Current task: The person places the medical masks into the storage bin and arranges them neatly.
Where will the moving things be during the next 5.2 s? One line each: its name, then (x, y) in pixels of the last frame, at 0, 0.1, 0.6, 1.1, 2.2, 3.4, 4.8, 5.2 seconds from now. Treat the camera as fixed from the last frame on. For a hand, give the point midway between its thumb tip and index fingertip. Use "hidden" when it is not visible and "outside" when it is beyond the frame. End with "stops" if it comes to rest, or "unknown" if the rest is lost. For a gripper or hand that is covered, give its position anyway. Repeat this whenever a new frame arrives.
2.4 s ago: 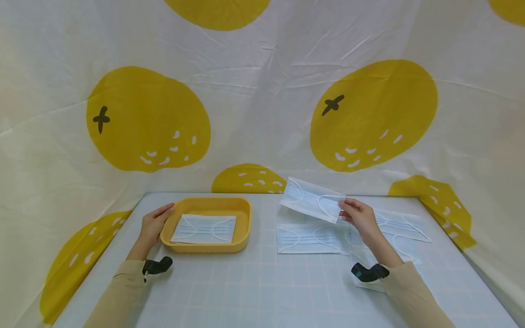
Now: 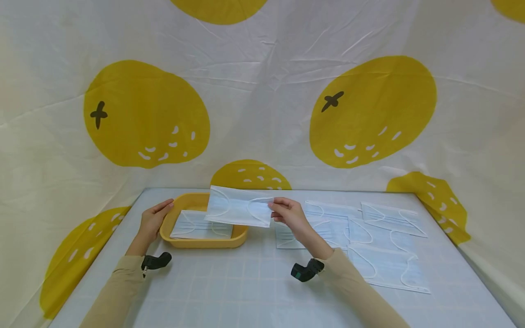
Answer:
light blue medical mask: (240, 207) (237, 206) (225, 210) (215, 215) (200, 220) (199, 224) (202, 226) (203, 226)
right hand: (269, 205) (267, 204) (252, 204) (239, 206) (223, 212) (221, 217) (222, 218) (224, 220)

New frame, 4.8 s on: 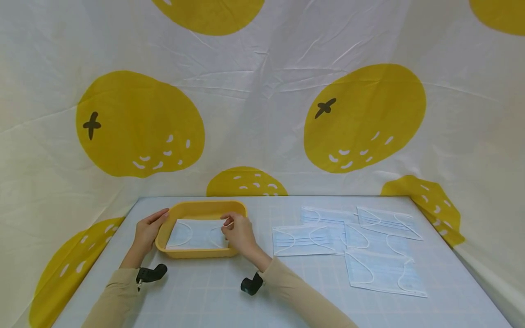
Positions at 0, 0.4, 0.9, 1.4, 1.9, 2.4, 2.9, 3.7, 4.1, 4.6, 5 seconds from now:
right hand: (219, 226) (220, 228) (236, 225) (263, 225) (286, 225) (315, 234) (337, 242) (335, 237) (330, 235) stops

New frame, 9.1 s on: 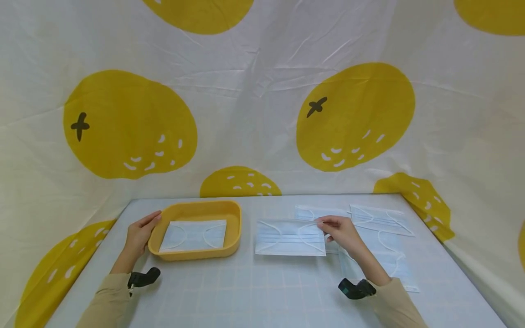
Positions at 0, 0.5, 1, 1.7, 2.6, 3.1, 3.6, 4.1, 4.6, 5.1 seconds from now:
light blue medical mask: (290, 237) (272, 232) (254, 229) (225, 228) (197, 230) (191, 230) (190, 232) (191, 234) stops
right hand: (317, 225) (301, 219) (281, 218) (252, 215) (223, 214) (214, 215) (210, 219) (211, 221) stops

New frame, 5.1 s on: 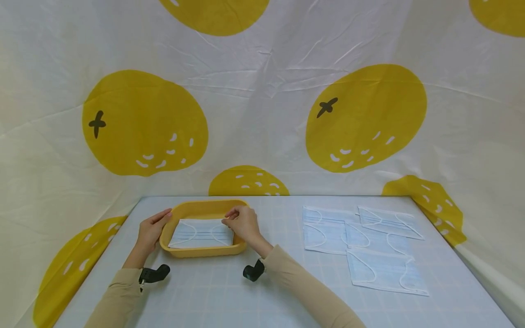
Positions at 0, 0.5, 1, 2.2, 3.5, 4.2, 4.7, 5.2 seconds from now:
right hand: (222, 222) (222, 223) (223, 223) (277, 222) (347, 232) (379, 238) (400, 245) (406, 254)

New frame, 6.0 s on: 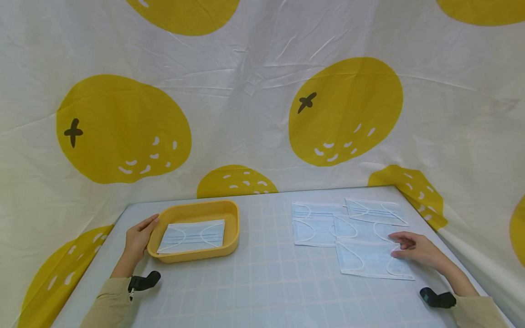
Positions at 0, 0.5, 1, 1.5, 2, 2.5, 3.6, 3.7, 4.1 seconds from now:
light blue medical mask: (374, 259) (374, 259) (373, 260) (368, 258) (352, 249) (324, 239) (249, 228) (243, 227) (225, 226)
right hand: (392, 248) (394, 251) (397, 252) (394, 246) (377, 237) (350, 229) (275, 214) (270, 214) (250, 211)

